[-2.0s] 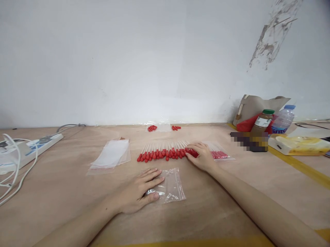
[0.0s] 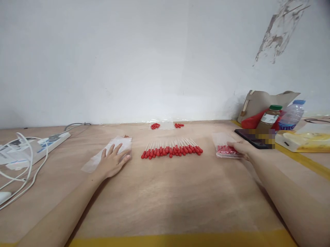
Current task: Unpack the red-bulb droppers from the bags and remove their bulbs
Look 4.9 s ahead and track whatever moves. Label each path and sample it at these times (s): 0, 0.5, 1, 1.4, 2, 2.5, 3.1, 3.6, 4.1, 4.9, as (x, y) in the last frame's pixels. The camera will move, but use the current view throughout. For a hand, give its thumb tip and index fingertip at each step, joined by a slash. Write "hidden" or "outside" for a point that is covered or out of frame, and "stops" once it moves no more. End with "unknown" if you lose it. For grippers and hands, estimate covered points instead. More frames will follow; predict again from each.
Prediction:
clear zip bag for droppers: (226, 146) (175, 198) (159, 186) (160, 187) (157, 193) (157, 190) (153, 190) (156, 195) (160, 186) (159, 185)
left hand: (128, 155)/(129, 149) (152, 174)/(158, 161) (160, 189)/(164, 168) (161, 188)/(166, 169) (173, 179)/(176, 177) (168, 173)/(170, 176) (165, 173)/(167, 176) (160, 184)/(164, 174) (160, 195)/(163, 174) (160, 193)/(164, 176)
right hand: (224, 142)/(228, 147) (176, 190)/(174, 184) (175, 181)/(174, 170) (174, 179)/(178, 166) (172, 182)/(176, 169) (176, 181)/(170, 181) (176, 184)/(178, 188) (174, 181)/(169, 185) (171, 185)/(169, 181) (173, 182)/(175, 178)

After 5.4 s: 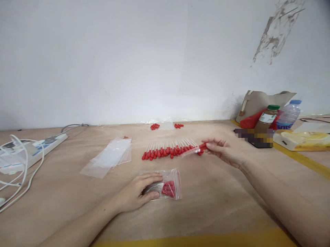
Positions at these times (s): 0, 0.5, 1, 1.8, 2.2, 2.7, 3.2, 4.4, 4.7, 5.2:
bunch of red-bulb droppers: (197, 148) (173, 147) (172, 148) hidden hidden hidden hidden hidden hidden hidden
bunch of red-bulb droppers: hidden hidden hidden hidden hidden hidden (170, 182) (199, 151) (179, 166) (149, 150)
left hand: (158, 195)/(164, 179) (158, 196)/(165, 180) (158, 195)/(165, 180) (159, 194)/(164, 176) (159, 193)/(165, 176) (159, 196)/(167, 176) (160, 196)/(167, 175) (156, 184)/(166, 177) (170, 169)/(175, 171) (155, 149)/(152, 149)
right hand: (206, 145)/(202, 142) (173, 145)/(168, 142) (173, 147)/(170, 146) (184, 169)/(183, 171) (178, 182)/(171, 179) (180, 185)/(168, 177) (182, 187)/(172, 178) (208, 149)/(207, 145) (185, 173)/(184, 168) (180, 181)/(177, 175)

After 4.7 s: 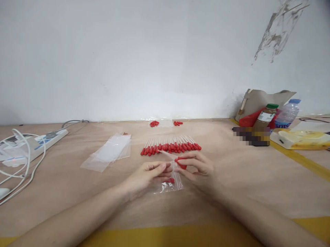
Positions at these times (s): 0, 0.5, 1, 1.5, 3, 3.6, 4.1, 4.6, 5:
clear zip bag for droppers: (162, 180) (162, 180) (162, 180) (162, 180) (160, 178) (155, 178) stops
bunch of red-bulb droppers: (175, 161) (148, 146) (144, 145) (140, 147) (144, 147) stops
red dropper bulb: (170, 180) (170, 180) (170, 180) (170, 180) (169, 178) (177, 169) (136, 147) (137, 153) (134, 152)
clear glass dropper tube: (155, 180) (155, 180) (155, 180) (155, 180) (159, 180) (164, 158) (141, 137) (143, 144) (140, 143)
left hand: (167, 164)/(172, 166) (154, 145)/(151, 145) (151, 146)/(146, 143) (147, 148)/(141, 143) (159, 189)/(169, 172) (169, 165)/(172, 167) (145, 143)/(141, 141) (147, 145)/(142, 145) (155, 170)/(161, 160)
right hand: (181, 168)/(180, 163) (177, 175)/(174, 169) (181, 164)/(181, 167) (181, 167)/(180, 169) (173, 180)/(172, 180) (180, 175)/(177, 170) (182, 169)/(178, 167) (182, 169)/(180, 171) (175, 188)/(166, 173)

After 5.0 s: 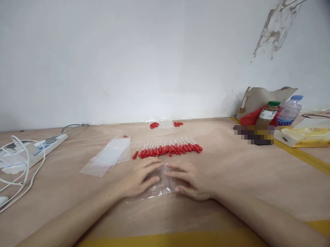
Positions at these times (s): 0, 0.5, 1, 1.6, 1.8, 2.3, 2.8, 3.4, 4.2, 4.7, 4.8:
clear zip bag for droppers: (155, 183) (155, 192) (109, 155) (100, 155) (100, 158) stops
red dropper bulb: (135, 155) (135, 155) (135, 155) (135, 155) (135, 155) (126, 149) (163, 162) (164, 167) (164, 169) (153, 162) (151, 162)
clear glass dropper tube: (141, 145) (141, 145) (141, 145) (141, 145) (141, 145) (136, 137) (173, 162) (172, 167) (172, 168) (178, 155) (178, 156)
left hand: (156, 173)/(161, 163) (156, 174)/(152, 175) (105, 150)/(101, 146) (122, 150)/(124, 145) (129, 152)/(130, 147) (127, 151)/(126, 146) (158, 165)/(165, 161) (165, 167)/(165, 167) (161, 167)/(161, 172) (151, 164)/(155, 159) (149, 164)/(153, 158)
right hand: (177, 192)/(167, 176) (178, 195)/(169, 183) (179, 193)/(170, 182) (179, 192)/(170, 181) (179, 192)/(170, 181) (179, 185)/(172, 174) (174, 168)/(171, 157) (173, 166)/(173, 169) (175, 167)/(179, 172) (183, 159)/(179, 158) (184, 159)/(180, 158)

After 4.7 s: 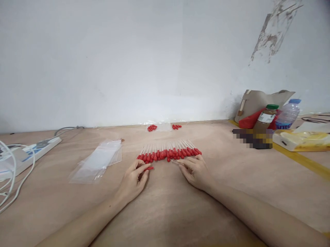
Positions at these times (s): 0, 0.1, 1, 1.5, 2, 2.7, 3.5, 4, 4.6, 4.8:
clear glass dropper tube: (176, 162) (176, 163) (174, 173) stops
red dropper bulb: hidden hidden (138, 162) (135, 160) (133, 154) (162, 172) (164, 179) (134, 162) (145, 170) (145, 169)
clear glass dropper tube: hidden hidden hidden (143, 151) (142, 142) (172, 172) (171, 179) (177, 162) (176, 172) (176, 174)
left hand: (148, 171)/(152, 166) (145, 171)/(150, 164) (144, 166)/(144, 160) (139, 160)/(137, 158) (133, 158)/(129, 152) (159, 177)/(164, 169) (160, 180)/(163, 181) (138, 164)/(142, 159) (146, 174)/(142, 170) (146, 174)/(142, 169)
right hand: (182, 166)/(177, 164) (182, 166)/(178, 164) (170, 187)/(171, 169) (177, 166)/(177, 167) (181, 163)/(180, 153) (174, 172)/(171, 171) (176, 177)/(177, 180) (183, 165)/(181, 165) (173, 182)/(174, 170) (172, 184)/(173, 169)

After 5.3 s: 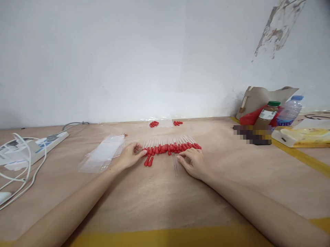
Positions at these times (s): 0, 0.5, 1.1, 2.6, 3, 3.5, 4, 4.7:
red dropper bulb: (144, 150) (141, 149) (162, 170) (138, 156) (142, 161) (143, 159) (143, 159) hidden
clear glass dropper tube: hidden (147, 140) (172, 170) (177, 156) (177, 164) (177, 165) (177, 165) hidden
red-bulb dropper: hidden hidden hidden hidden (144, 150) (144, 148) (143, 149) (166, 166)
left hand: (146, 151)/(142, 150) (143, 149)/(139, 154) (160, 171)/(158, 170) (141, 158)/(140, 154) (145, 158)/(143, 158) (149, 149)/(145, 152) (146, 146)/(142, 152) (160, 169)/(162, 166)
right hand: (179, 157)/(179, 158) (181, 155)/(180, 152) (173, 174)/(171, 168) (184, 160)/(182, 161) (177, 169)/(177, 164) (174, 174)/(175, 161) (177, 167)/(177, 157) (174, 168)/(171, 162)

